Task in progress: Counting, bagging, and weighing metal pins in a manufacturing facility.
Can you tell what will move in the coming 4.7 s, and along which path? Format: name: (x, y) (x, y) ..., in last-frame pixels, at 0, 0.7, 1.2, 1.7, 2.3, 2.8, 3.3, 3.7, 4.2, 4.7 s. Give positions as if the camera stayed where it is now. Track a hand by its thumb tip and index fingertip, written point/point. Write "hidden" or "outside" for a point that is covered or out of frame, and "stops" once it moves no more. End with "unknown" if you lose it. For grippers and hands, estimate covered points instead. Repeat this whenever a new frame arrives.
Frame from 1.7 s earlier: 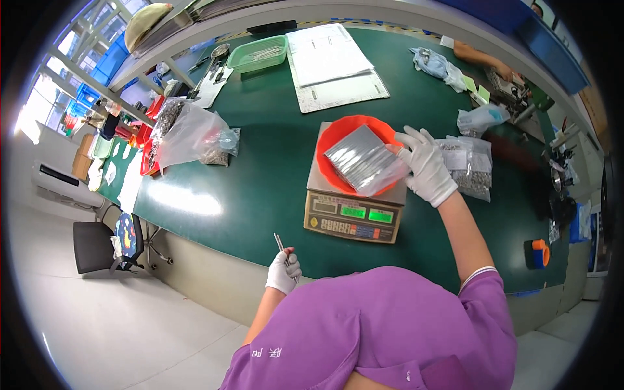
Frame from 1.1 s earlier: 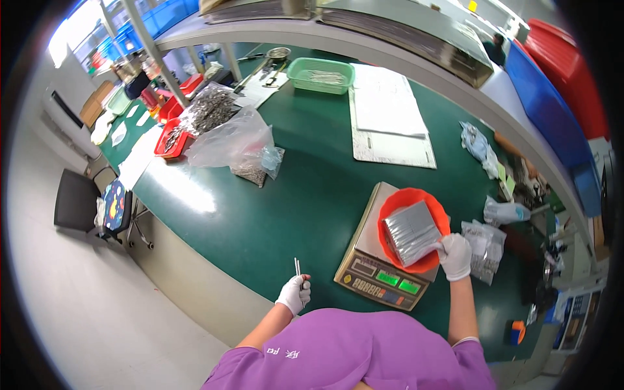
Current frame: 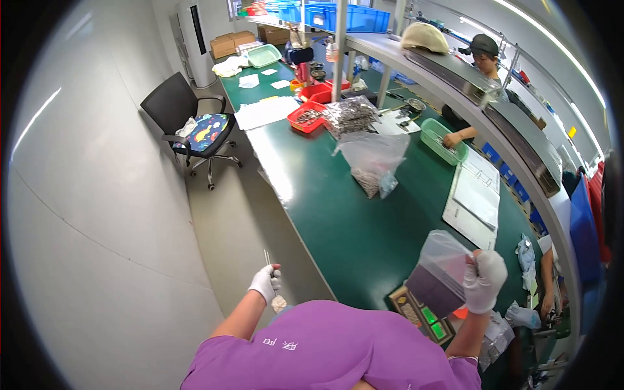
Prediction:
clear bag packed with metal pins: (441, 274) (317, 162) (301, 151) (304, 155) (296, 154) (285, 136) (278, 131) stops
few loose metal pins: (269, 264) (177, 261) (172, 189) (195, 134) (228, 105) (259, 96) (262, 94) (262, 91) (264, 95) (265, 96)
left hand: (273, 264)/(276, 265) (175, 256)/(178, 254) (172, 185)/(174, 184) (198, 132)/(201, 132) (229, 105)/(234, 105) (258, 95)/(264, 99) (259, 91)/(266, 97) (246, 99)/(255, 97) (234, 97)/(236, 94) (247, 98)/(248, 98)
right hand: (468, 256)/(473, 259) (328, 141)/(329, 150) (297, 136)/(298, 139) (292, 150)/(297, 152) (286, 153)/(290, 158) (274, 141)/(276, 141) (264, 95)/(269, 96) (265, 86)/(267, 90) (265, 93)/(268, 94) (266, 93)/(269, 95)

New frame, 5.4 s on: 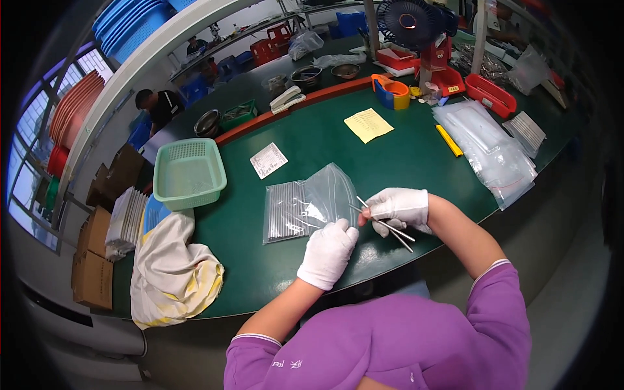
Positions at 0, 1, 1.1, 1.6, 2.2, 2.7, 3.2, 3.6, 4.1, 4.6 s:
clear zip bag with a row of metal pins: (310, 206) (310, 209) (312, 211) (309, 210) (315, 212) (294, 212) (288, 207) (285, 204) stops
left hand: (350, 241)/(348, 237) (366, 234)/(365, 231) (364, 236)/(363, 232) (362, 238)/(360, 234) (336, 251)/(322, 207) (277, 229)/(285, 210) (290, 232)/(291, 210) (285, 237)/(290, 223) (282, 228)/(277, 214) (275, 221)/(263, 219)
right hand: (365, 210)/(366, 222) (341, 212)/(333, 189) (340, 220)/(330, 197) (329, 216)/(322, 211) (319, 222)/(318, 217) (307, 237)/(295, 228) (311, 237)/(293, 227) (311, 212)/(311, 210) (318, 206)/(321, 204) (323, 193)/(326, 190)

